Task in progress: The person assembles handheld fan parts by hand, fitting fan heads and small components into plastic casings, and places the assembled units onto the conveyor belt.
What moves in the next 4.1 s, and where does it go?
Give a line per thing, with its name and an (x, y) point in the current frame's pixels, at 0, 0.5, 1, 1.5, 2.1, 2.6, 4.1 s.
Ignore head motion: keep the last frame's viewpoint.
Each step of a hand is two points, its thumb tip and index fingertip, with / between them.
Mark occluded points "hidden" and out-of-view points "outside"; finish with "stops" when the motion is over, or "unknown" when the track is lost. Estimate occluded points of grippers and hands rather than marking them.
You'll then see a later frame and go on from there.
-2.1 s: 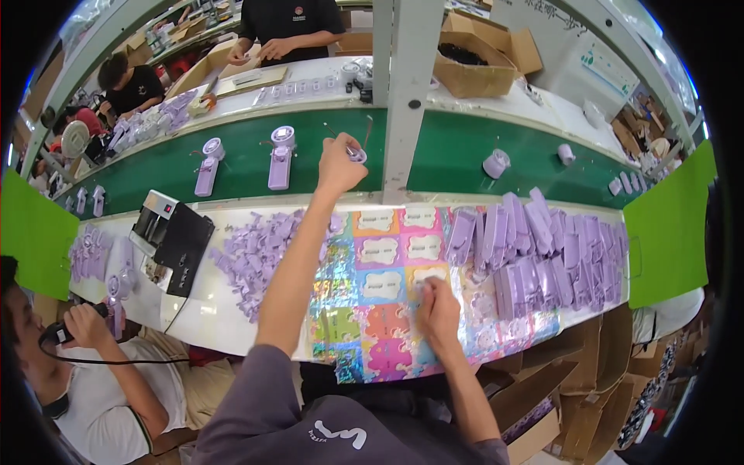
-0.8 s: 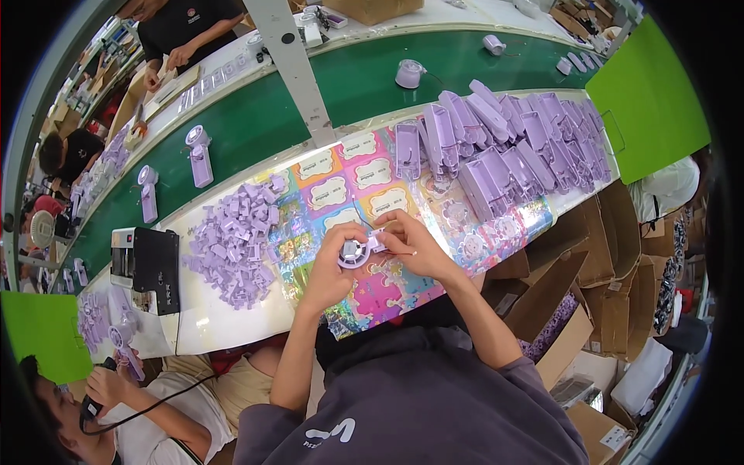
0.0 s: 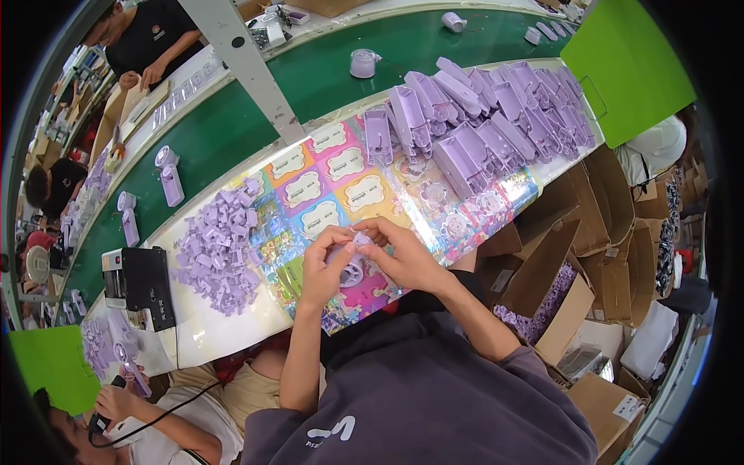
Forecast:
round purple fan head with wires: (350, 270) (357, 240) (416, 208) (402, 215) (359, 223) (350, 226) (222, 113)
small purple hinge piece: (363, 239) (356, 205) (418, 183) (397, 195) (342, 229) hidden hidden
purple fan handle casing: (378, 136) (378, 136) (373, 138) (339, 204) (327, 238) (320, 234) (231, 144)
left hand: (352, 246)/(352, 243) (346, 210)/(353, 208) (355, 150)/(366, 138) (337, 223)/(328, 208) (333, 254)/(329, 216) (340, 241)/(335, 213) (226, 129)/(224, 134)
right hand: (361, 248)/(357, 224) (392, 215)/(376, 198) (390, 221)/(410, 194) (384, 236)/(400, 195) (371, 238)/(355, 197) (378, 230)/(332, 205) (359, 217)/(356, 207)

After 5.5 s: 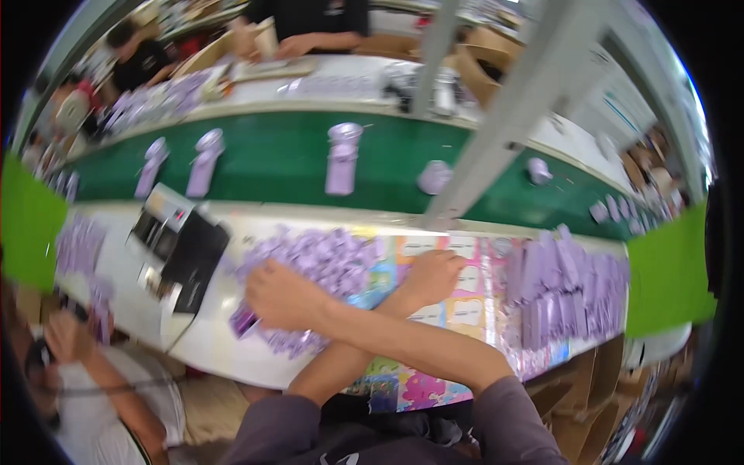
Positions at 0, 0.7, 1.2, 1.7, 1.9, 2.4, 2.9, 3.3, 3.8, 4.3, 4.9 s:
purple handheld fan: (248, 312) (585, 375) (628, 356) hidden hidden hidden hidden hidden hidden hidden hidden
purple handheld fan: hidden hidden hidden hidden hidden (109, 326) (109, 326) (109, 326) (290, 314) (280, 303) (611, 376)
left hand: (456, 272)/(461, 268) (425, 265)/(428, 261) (427, 279)/(430, 249) (434, 290)/(437, 258) (439, 289)/(446, 259) (460, 280)/(461, 262) (469, 281)/(465, 278) (476, 278)/(475, 271) (478, 282)/(476, 275) (464, 283)/(461, 280) (432, 275)/(434, 271)
right hand: (265, 313)/(266, 299) (569, 385)/(567, 382) (634, 354)/(625, 361) (640, 327)/(639, 323) (633, 332)/(632, 327) (622, 341)/(621, 337) (543, 319)/(543, 315) (422, 307)/(412, 298) (315, 318)/(281, 284) (319, 311)/(300, 283) (595, 390)/(593, 389)

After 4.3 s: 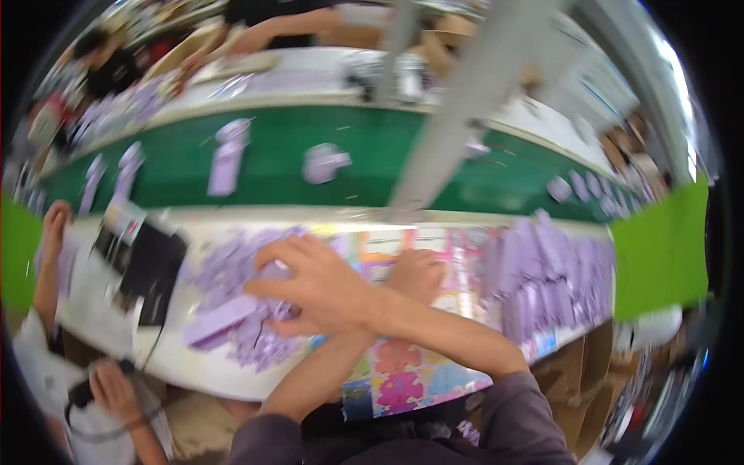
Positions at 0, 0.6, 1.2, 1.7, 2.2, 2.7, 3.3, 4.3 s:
purple handheld fan: (244, 312) (604, 364) hidden hidden hidden hidden hidden hidden
round purple fan head with wires: (324, 163) (324, 163) (324, 163) (324, 163) (324, 163) (324, 163) (260, 171) (462, 256)
round purple fan head with wires: (477, 146) (477, 146) (477, 146) (477, 146) (477, 146) (453, 189) hidden hidden
left hand: (437, 278)/(434, 275) (402, 271)/(404, 268) (399, 276)/(400, 277) (414, 276)/(415, 275) (431, 279)/(423, 279) (445, 260)/(431, 224) (476, 286)/(471, 253) (466, 274)/(456, 230)
right hand: (276, 321)/(251, 293) (587, 377)/(586, 376) (631, 314)/(628, 309) (618, 328)/(614, 329) (498, 159)/(498, 146) (447, 203)/(441, 172) (281, 182)/(265, 153) (469, 225)/(473, 220)

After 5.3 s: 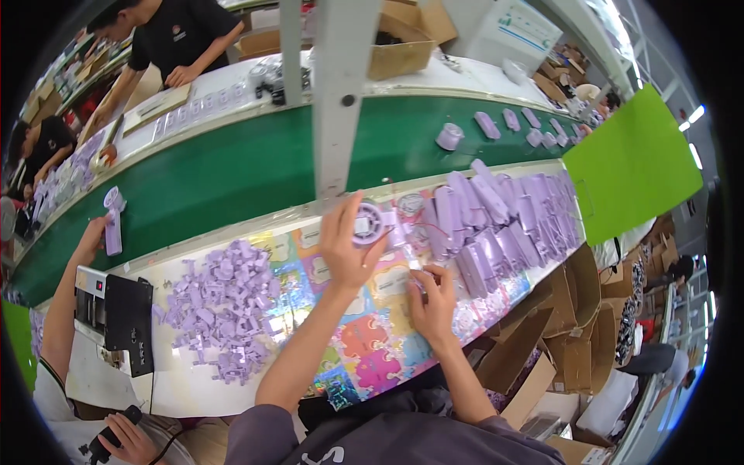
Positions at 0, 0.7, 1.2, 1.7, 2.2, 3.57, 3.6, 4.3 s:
round purple fan head with wires: (369, 223) (357, 306) (359, 307) (378, 336) (419, 328) (445, 325) (445, 326) (432, 327)
small purple hinge piece: (416, 282) (390, 285) (369, 287) (386, 318) (424, 315) (399, 322) (398, 324) hidden
purple fan handle casing: (434, 227) (434, 227) (434, 227) (434, 227) (434, 227) (358, 319) (359, 321) (382, 331)
left hand: (386, 231)/(362, 196) (372, 309)/(353, 284) (366, 316)/(354, 287) (377, 324)/(368, 310) (421, 319)/(416, 309) (348, 339)/(351, 299) (352, 340)/(354, 301) (384, 337)/(377, 313)
right hand: (408, 287)/(413, 274) (410, 288)/(412, 271) (372, 294)/(378, 285) (388, 326)/(389, 309) (424, 322)/(421, 306) (415, 336)/(416, 308) (414, 336)/(413, 310) (417, 331)/(400, 311)

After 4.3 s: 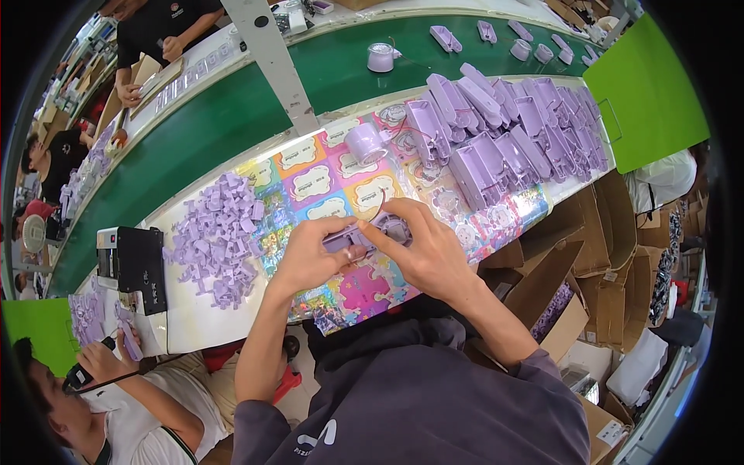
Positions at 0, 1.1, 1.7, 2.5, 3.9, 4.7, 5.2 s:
round purple fan head with wires: (389, 230) (210, 116) (179, 122) stops
round purple fan head with wires: (380, 57) (380, 57) (380, 57) (373, 78) (368, 265) (417, 237) (425, 233)
purple fan handle casing: (346, 241) (206, 150) (177, 156) stops
small purple hinge piece: hidden (338, 225) (357, 230) (365, 217) (388, 247) (425, 212) (432, 211)
purple fan handle casing: (425, 128) (425, 128) (425, 128) (425, 128) (425, 128) (422, 132) (408, 102)
left hand: (363, 253)/(359, 229) (211, 133)/(212, 140) (298, 132)/(306, 118) (349, 66)/(357, 58) (376, 253)/(372, 247) (400, 121)/(420, 114) (382, 113)/(386, 104)
right hand: (396, 245)/(364, 219) (336, 238)/(334, 212) (356, 245)/(362, 217) (361, 233)/(369, 207) (383, 260)/(385, 232) (426, 212)/(426, 203) (405, 241)/(423, 214)

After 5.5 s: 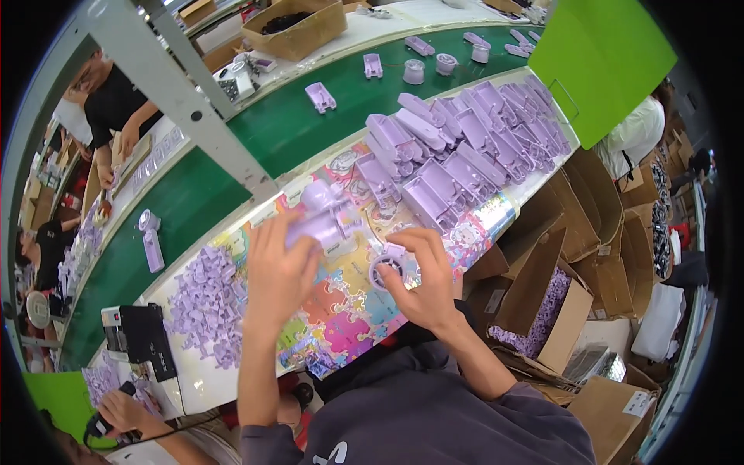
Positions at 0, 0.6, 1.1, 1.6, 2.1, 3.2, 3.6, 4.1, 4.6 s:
round purple fan head with wires: (388, 272) (366, 286) (374, 279) (384, 288) (351, 311) (310, 305) (193, 184) (182, 164) (182, 164)
small purple hinge piece: (393, 250) hidden hidden (372, 281) (337, 311) hidden hidden hidden hidden
purple fan handle casing: (323, 224) (336, 285) (309, 302) (309, 301) (312, 322) (280, 319) (188, 224) (191, 188) (191, 188)
purple fan handle casing: (321, 96) (321, 96) (321, 96) (321, 96) (321, 96) (321, 96) (321, 96) (321, 96) (257, 131)
left hand: (314, 250)/(308, 241) (347, 313)/(341, 307) (319, 317)/(291, 295) (313, 316)/(301, 278) (317, 337)/(326, 290) (311, 319)/(305, 294) (200, 203)/(193, 206) (189, 175)/(171, 168) (263, 136)/(258, 142)
right hand: (380, 267)/(390, 238) (355, 283)/(355, 275) (355, 288)/(364, 262) (400, 311)/(377, 294) (383, 315)/(342, 292) (352, 303)/(304, 282) (334, 266)/(327, 246) (338, 262)/(333, 249) (333, 265)/(329, 254)

